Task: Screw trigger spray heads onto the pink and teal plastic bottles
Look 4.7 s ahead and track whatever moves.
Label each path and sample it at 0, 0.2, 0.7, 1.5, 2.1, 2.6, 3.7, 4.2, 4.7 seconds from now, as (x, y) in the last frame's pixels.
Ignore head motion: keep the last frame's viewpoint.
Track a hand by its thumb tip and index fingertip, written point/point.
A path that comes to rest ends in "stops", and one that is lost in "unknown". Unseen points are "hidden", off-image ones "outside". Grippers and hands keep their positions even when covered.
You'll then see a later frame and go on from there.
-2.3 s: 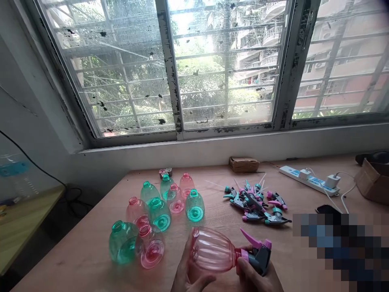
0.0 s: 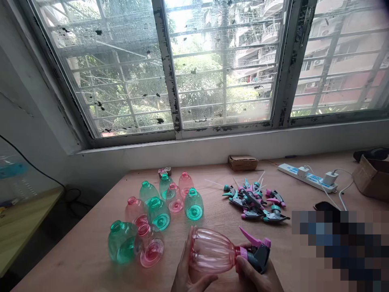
pink plastic bottle: (211, 251) (211, 252) (212, 251) (213, 251) (214, 248) (213, 253) (220, 257) (252, 209) (271, 182)
pink and grey trigger spray head: (258, 255) (256, 256) (259, 257) (258, 256) (257, 253) (255, 253) (263, 243) (270, 190) (274, 162)
left hand: (213, 275)/(192, 230) (213, 280)/(193, 231) (214, 276)/(194, 231) (209, 273)/(195, 232) (208, 270)/(194, 231) (210, 282)/(192, 230) (211, 288)/(200, 234) (212, 271)/(200, 232) (209, 264)/(209, 244)
right hand: (239, 253)/(236, 252) (237, 256)/(236, 254) (239, 255)/(237, 251) (238, 256)/(237, 255) (238, 252)/(238, 256) (241, 256)/(236, 260) (255, 249)/(248, 270) unknown

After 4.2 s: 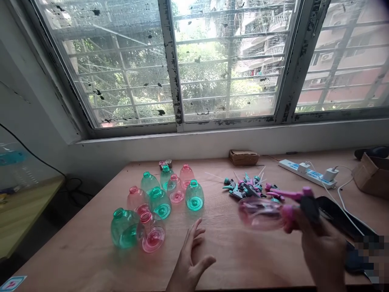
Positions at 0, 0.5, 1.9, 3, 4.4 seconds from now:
pink plastic bottle: (252, 201) (271, 176) (274, 175) stops
pink and grey trigger spray head: (271, 183) (276, 157) (279, 156) stops
teal plastic bottle: (194, 195) (194, 195) (194, 195) (210, 243) (209, 241)
teal and grey trigger spray head: (274, 208) (274, 208) (274, 208) (271, 216) (262, 241)
left hand: (212, 257)/(200, 221) (209, 251)/(209, 233) (196, 236)/(180, 217) (195, 235)/(193, 222) (191, 233)/(190, 220)

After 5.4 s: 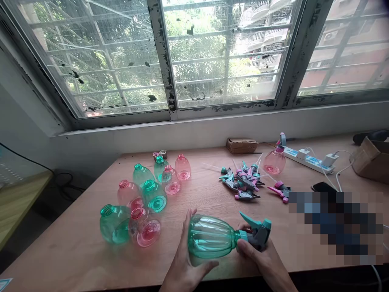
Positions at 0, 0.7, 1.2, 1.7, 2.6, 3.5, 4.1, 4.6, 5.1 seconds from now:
teal and grey trigger spray head: (257, 234) (265, 238) (262, 237) (261, 237) (264, 241) (262, 240) hidden hidden (263, 244)
left hand: (214, 259)/(190, 212) (211, 254)/(192, 213) (215, 258)/(190, 211) (215, 258)/(189, 212) (210, 258)/(191, 214) (210, 254)/(194, 215) (212, 258)/(191, 212) (213, 261)/(193, 212) (217, 267)/(191, 211)

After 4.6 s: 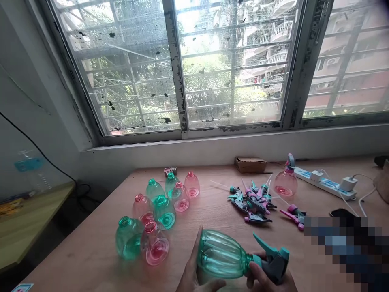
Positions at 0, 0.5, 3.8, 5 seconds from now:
teal and grey trigger spray head: hidden (272, 261) hidden (271, 252)
left hand: (224, 284)/(203, 230) outside/(201, 228) unknown

